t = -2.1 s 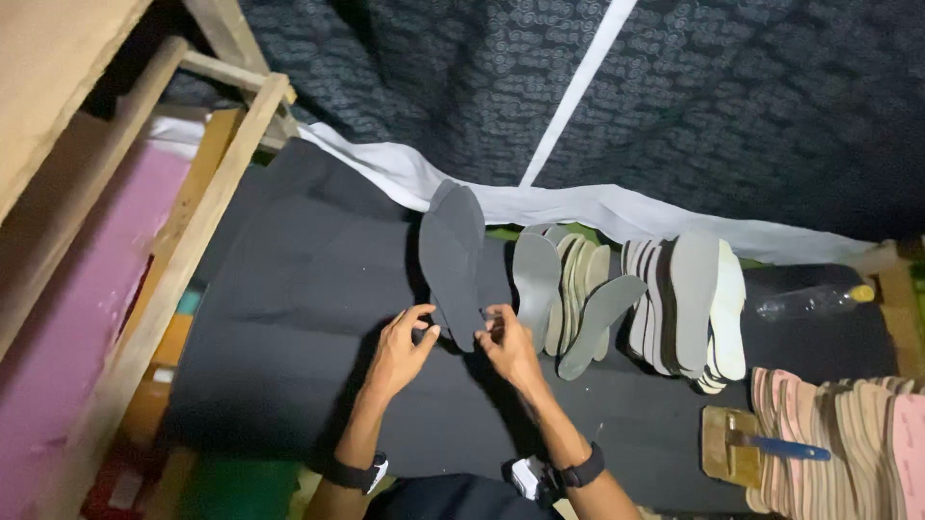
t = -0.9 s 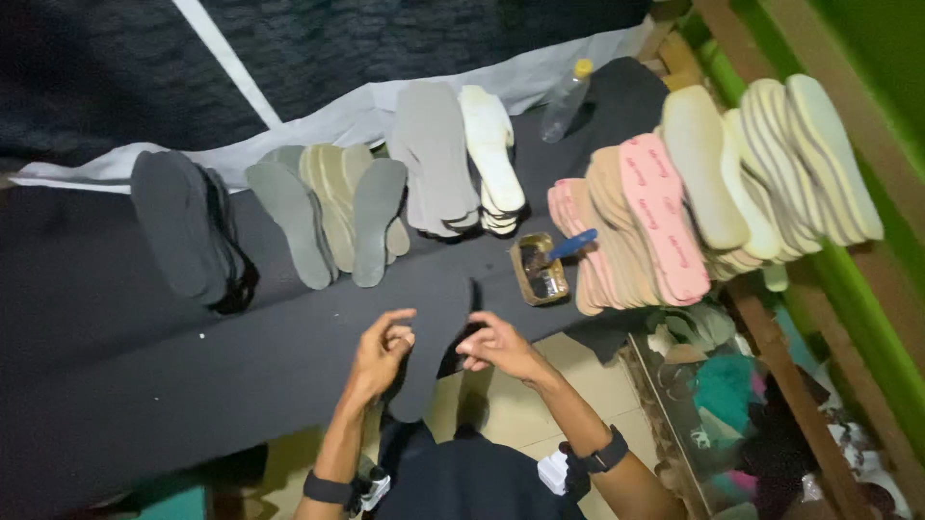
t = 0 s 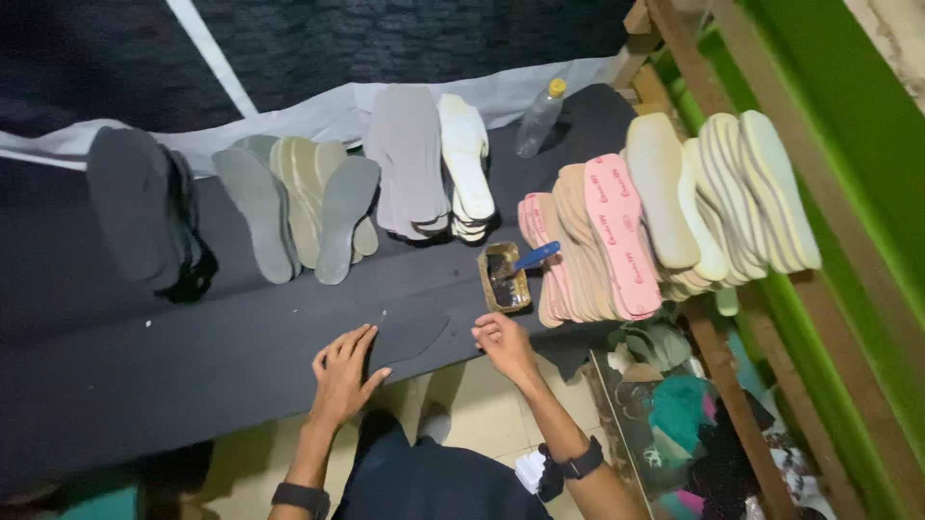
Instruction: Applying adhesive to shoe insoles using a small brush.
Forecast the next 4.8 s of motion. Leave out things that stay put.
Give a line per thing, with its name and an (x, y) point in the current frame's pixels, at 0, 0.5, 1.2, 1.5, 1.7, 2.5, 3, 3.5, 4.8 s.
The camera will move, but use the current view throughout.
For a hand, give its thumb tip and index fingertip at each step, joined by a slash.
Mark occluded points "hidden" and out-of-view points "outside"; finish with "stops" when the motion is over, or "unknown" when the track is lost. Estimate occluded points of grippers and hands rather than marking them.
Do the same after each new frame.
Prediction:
dark grey insole: (396, 339) (433, 331) (433, 314) (428, 320) (423, 327) (417, 332) (374, 346) (366, 363) (359, 366)
blue-handled glue brush: (529, 260) (529, 262) (532, 265) (531, 267) (534, 273) (526, 280) (511, 292) (431, 329) (422, 342)
left hand: (387, 374)/(371, 329) (434, 355)/(428, 324) (483, 338)/(483, 294) (485, 348)/(488, 300) (479, 352)/(486, 303) (473, 356)/(476, 311) (334, 384)/(313, 351) (336, 400)/(324, 365) (325, 401)/(314, 365)
right hand: (476, 332)/(477, 324) (521, 277)/(550, 258) (528, 266)/(538, 255) (530, 268)/(539, 260) (529, 273)/(538, 265) (525, 281)/(535, 271) (519, 286)/(522, 282) (440, 320)/(441, 317) (418, 337)/(431, 334)

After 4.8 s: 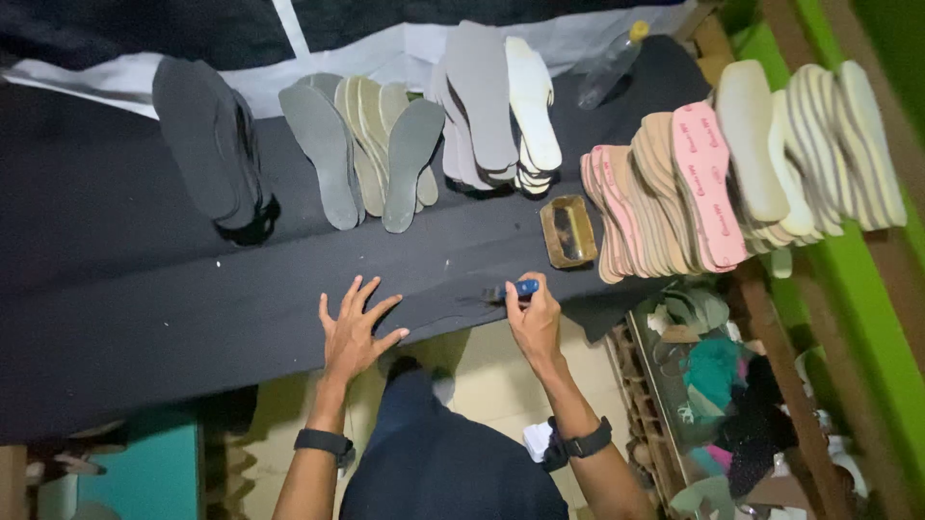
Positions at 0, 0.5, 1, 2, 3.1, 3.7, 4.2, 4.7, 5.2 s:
blue-handled glue brush: (512, 290) (514, 291) (527, 283) (506, 283) (494, 279) (510, 274) (497, 280) (507, 282) (521, 286)
right hand: (509, 285)/(521, 284) (512, 283)/(523, 280) (522, 276)/(532, 273) (504, 276)/(514, 273) (495, 271)/(507, 268) (510, 264)/(523, 263) (503, 270)/(517, 268) (511, 273)/(524, 272) (520, 279)/(531, 278)

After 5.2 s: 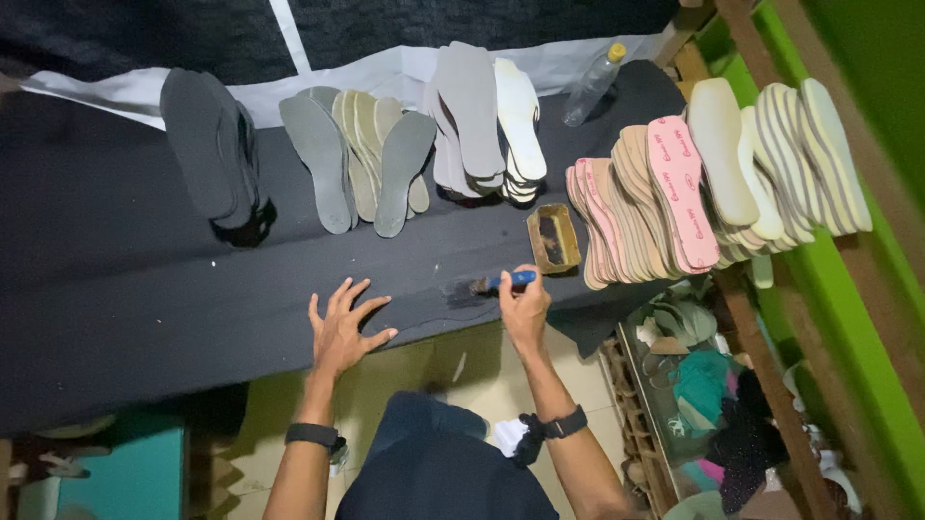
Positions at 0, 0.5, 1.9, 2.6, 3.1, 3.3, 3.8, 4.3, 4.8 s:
blue-handled glue brush: (506, 282) (511, 283) (509, 293) (483, 294) (480, 295) (503, 296) (503, 297) (494, 299) (489, 300)
right hand: (505, 275)/(516, 274) (513, 275)/(524, 275) (508, 286)/(520, 286) (483, 285)/(494, 284) (478, 288)/(490, 284) (500, 288)/(513, 286) (503, 288)/(514, 289) (494, 292)/(504, 290) (487, 294)/(499, 291)

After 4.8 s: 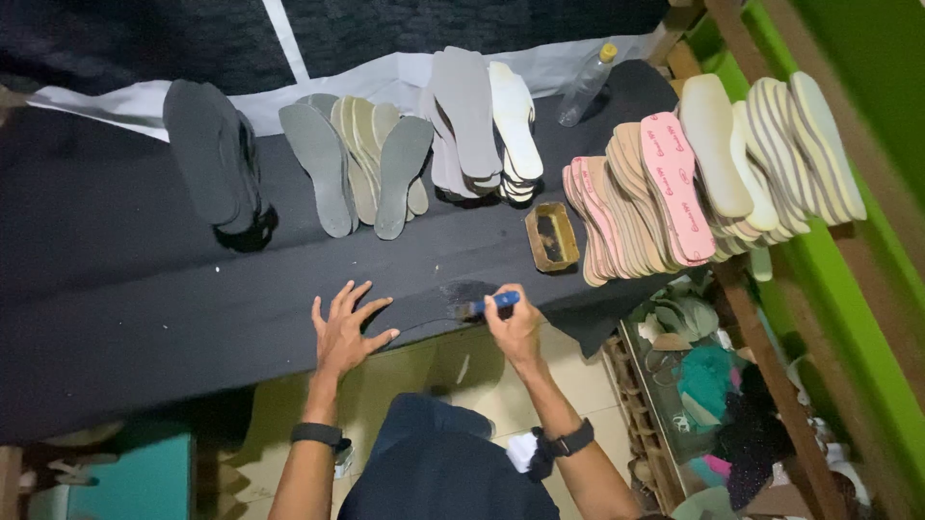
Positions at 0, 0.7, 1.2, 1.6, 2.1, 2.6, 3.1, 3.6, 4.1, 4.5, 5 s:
blue-handled glue brush: (490, 303) (522, 295) (522, 293) (501, 299) (514, 291) (514, 294) (518, 289) (515, 285) (520, 292) (504, 299) (497, 299)
right hand: (488, 297)/(499, 295) (517, 288)/(528, 288) (517, 287)/(527, 285) (501, 292)/(511, 289) (514, 283)/(525, 282) (516, 286)/(527, 284) (521, 280)/(530, 280) (519, 275)/(528, 276) (521, 283)/(532, 284) (505, 288)/(516, 289) (494, 290)/(506, 289)

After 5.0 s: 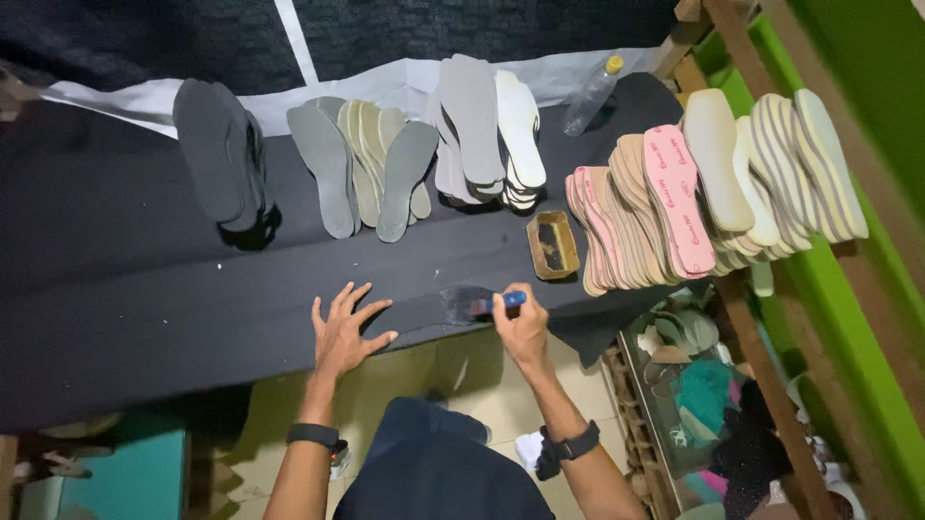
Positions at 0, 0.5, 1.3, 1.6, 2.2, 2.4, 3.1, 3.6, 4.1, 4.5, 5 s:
blue-handled glue brush: (499, 303) (509, 300) (510, 298) (558, 286) (589, 244) (588, 237) (595, 240) (462, 288) (459, 285) (453, 284) (444, 287)
right hand: (496, 294)/(508, 293) (506, 291)/(518, 291) (511, 290)/(524, 288) (562, 274)/(573, 272) (585, 237)/(598, 235) (583, 233)/(594, 231) (594, 230)/(607, 228) (464, 278)/(475, 273) (455, 278)/(464, 277) (448, 277)/(459, 275) (440, 278)/(452, 274)

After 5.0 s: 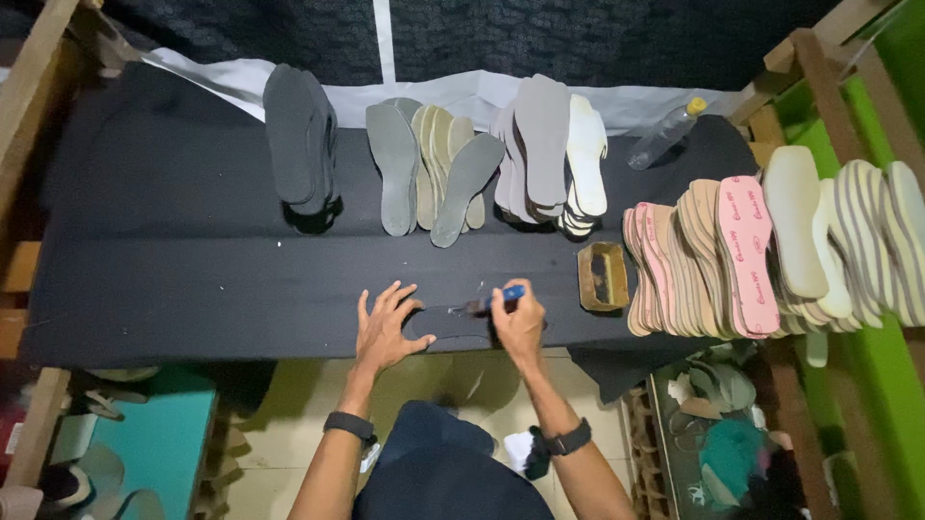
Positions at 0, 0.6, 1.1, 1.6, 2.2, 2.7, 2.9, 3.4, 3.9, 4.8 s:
blue-handled glue brush: (496, 299) (508, 299) (505, 305) (496, 307) (504, 309) (504, 312) (495, 311) (497, 312) (504, 320) (503, 320)
right hand: (494, 290)/(505, 289) (505, 290)/(516, 290) (505, 296)/(516, 295) (497, 301)/(509, 299) (503, 302)/(514, 301) (502, 305)/(512, 305) (497, 303)/(509, 302) (499, 304)/(510, 303) (503, 312)/(513, 310) (500, 314)/(512, 314)

